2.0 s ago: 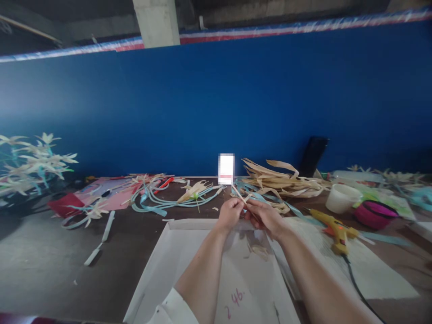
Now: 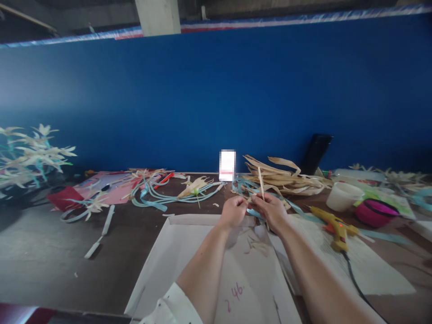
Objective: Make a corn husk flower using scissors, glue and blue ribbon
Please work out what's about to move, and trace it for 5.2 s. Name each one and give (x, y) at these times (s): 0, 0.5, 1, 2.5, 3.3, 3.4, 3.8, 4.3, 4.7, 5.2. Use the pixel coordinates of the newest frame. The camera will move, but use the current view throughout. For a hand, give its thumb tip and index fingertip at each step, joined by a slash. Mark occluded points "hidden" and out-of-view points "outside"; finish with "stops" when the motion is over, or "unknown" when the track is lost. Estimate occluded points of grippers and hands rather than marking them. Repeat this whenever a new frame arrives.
long corn husk strip: (261, 184) (262, 183) (271, 181) (265, 183) (265, 184) (265, 184) (264, 184) (264, 183) (263, 183) (255, 185)
small corn husk petal: hidden hidden hidden hidden hidden hidden (251, 241) (254, 238) (249, 208) (247, 198)
left hand: (247, 202)/(250, 208) (245, 200)/(248, 207) (249, 208)/(246, 211) (252, 243)/(252, 240) (254, 221)/(253, 221) (254, 224)/(253, 223) (248, 244)/(252, 241) (249, 240)/(250, 238) (248, 210)/(247, 210) (248, 200)/(244, 201)
right hand: (253, 195)/(253, 199) (255, 195)/(256, 200) (261, 191)/(260, 195) (257, 194)/(257, 199) (257, 195)/(257, 200) (257, 194)/(257, 200) (256, 194)/(256, 199) (256, 195)/(256, 199) (256, 194)/(256, 199) (249, 199)/(248, 199)

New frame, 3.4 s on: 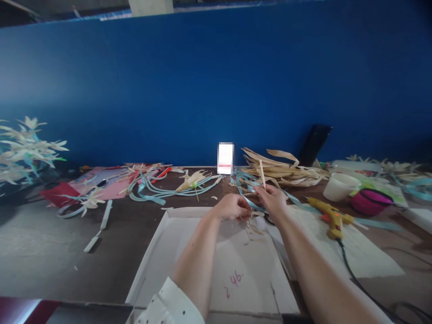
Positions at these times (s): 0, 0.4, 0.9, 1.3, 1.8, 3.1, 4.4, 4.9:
long corn husk strip: (263, 176) (262, 176) (262, 175) (262, 175) (253, 177) hidden hidden hidden
black-handled scissors: (267, 218) (267, 218) (267, 218) (267, 218) (267, 218) (267, 218) (268, 208) (271, 168)
small corn husk petal: hidden (249, 231) (252, 228) (247, 200) (245, 190) (237, 187) (233, 186) (233, 187)
left hand: (252, 215)/(251, 214) (246, 234)/(250, 231) (247, 231)/(248, 229) (246, 202)/(245, 202) (246, 192)/(242, 193) (239, 191)/(238, 191) (233, 189)/(234, 190) (232, 190)/(234, 190)
right hand: (255, 186)/(255, 192) (255, 186)/(254, 191) (254, 187)/(254, 191) (254, 186)/(254, 191) (247, 191)/(246, 191) (272, 188)/(272, 179) (268, 205)/(260, 194) (273, 167)/(264, 164)

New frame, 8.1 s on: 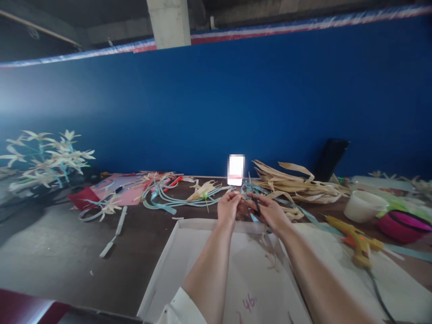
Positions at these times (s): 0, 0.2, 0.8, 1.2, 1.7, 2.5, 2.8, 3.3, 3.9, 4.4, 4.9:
black-handled scissors: (255, 201) (255, 204) (248, 205) (248, 205) (248, 205) (248, 205) (257, 198) (258, 198) (263, 201) (268, 208) (268, 211)
left hand: (241, 194)/(240, 195) (239, 193)/(239, 192) (236, 192)/(237, 193) (239, 193)/(239, 195) (239, 193)/(238, 195) (240, 193)/(239, 196) (241, 193)/(240, 196) (245, 195)/(243, 198) (246, 200)/(245, 201) (248, 200)/(246, 202) (249, 202)/(247, 204)
right hand: (248, 202)/(247, 195) (249, 202)/(246, 197) (247, 209)/(242, 207) (248, 212)/(243, 209) (247, 213)/(243, 210) (247, 212)/(243, 210) (251, 202)/(249, 196) (251, 201)/(250, 194) (258, 202)/(265, 205) (266, 208)/(273, 209) (268, 213)/(272, 211)

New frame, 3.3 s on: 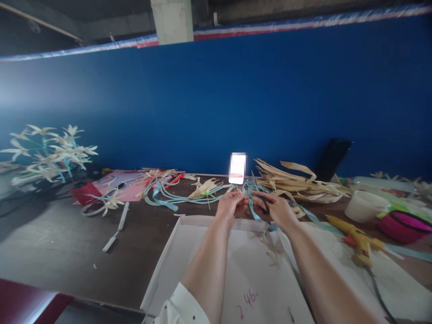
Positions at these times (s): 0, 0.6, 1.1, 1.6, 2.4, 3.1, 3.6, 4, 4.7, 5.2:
black-handled scissors: (260, 196) (265, 199) (269, 206) (269, 210) (282, 198) (295, 206) (292, 207) (302, 212) stops
small corn husk petal: (242, 192) (245, 196) (245, 197) (246, 197) (246, 198) (247, 199) (247, 198) (247, 198) (263, 203) (272, 201)
left hand: (247, 193)/(245, 196) (248, 198)/(246, 199) (250, 198)/(248, 200) (251, 200)/(249, 201) (251, 203)/(250, 203) (249, 203)/(250, 204) (249, 202)/(250, 203) (250, 200)/(250, 200) (261, 211)/(262, 215) (252, 234)/(255, 233)
right hand: (253, 199)/(252, 193) (259, 200)/(267, 204) (267, 206)/(274, 208) (269, 211)/(273, 209) (279, 197)/(287, 200) (295, 213)/(296, 211) (285, 209)/(283, 210) (263, 218)/(261, 219) (265, 202)/(262, 203) (268, 201)/(267, 204)

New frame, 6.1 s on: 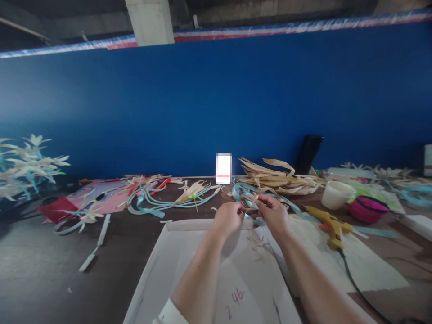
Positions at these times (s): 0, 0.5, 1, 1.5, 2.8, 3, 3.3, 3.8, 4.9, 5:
small corn husk petal: (247, 211) (249, 209) (248, 208) (249, 209) (250, 209) (250, 209) (249, 208) (249, 204) (247, 199) (247, 200)
left hand: (242, 214)/(247, 214) (247, 213)/(245, 211) (248, 207)/(247, 208) (249, 211)/(250, 210) (252, 208)/(252, 210) (253, 209)/(252, 210) (252, 207)/(252, 209) (251, 205)/(251, 207) (247, 200)/(250, 205) (246, 200)/(250, 204)

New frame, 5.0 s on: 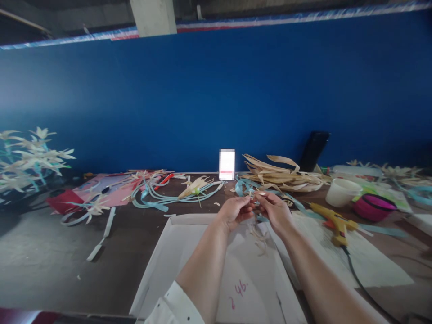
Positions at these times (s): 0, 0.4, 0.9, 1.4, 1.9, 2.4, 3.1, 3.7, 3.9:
left hand: (250, 196)/(254, 200) (249, 198)/(252, 200) (252, 196)/(250, 198) (253, 199)/(253, 195) (258, 200)/(257, 201) stops

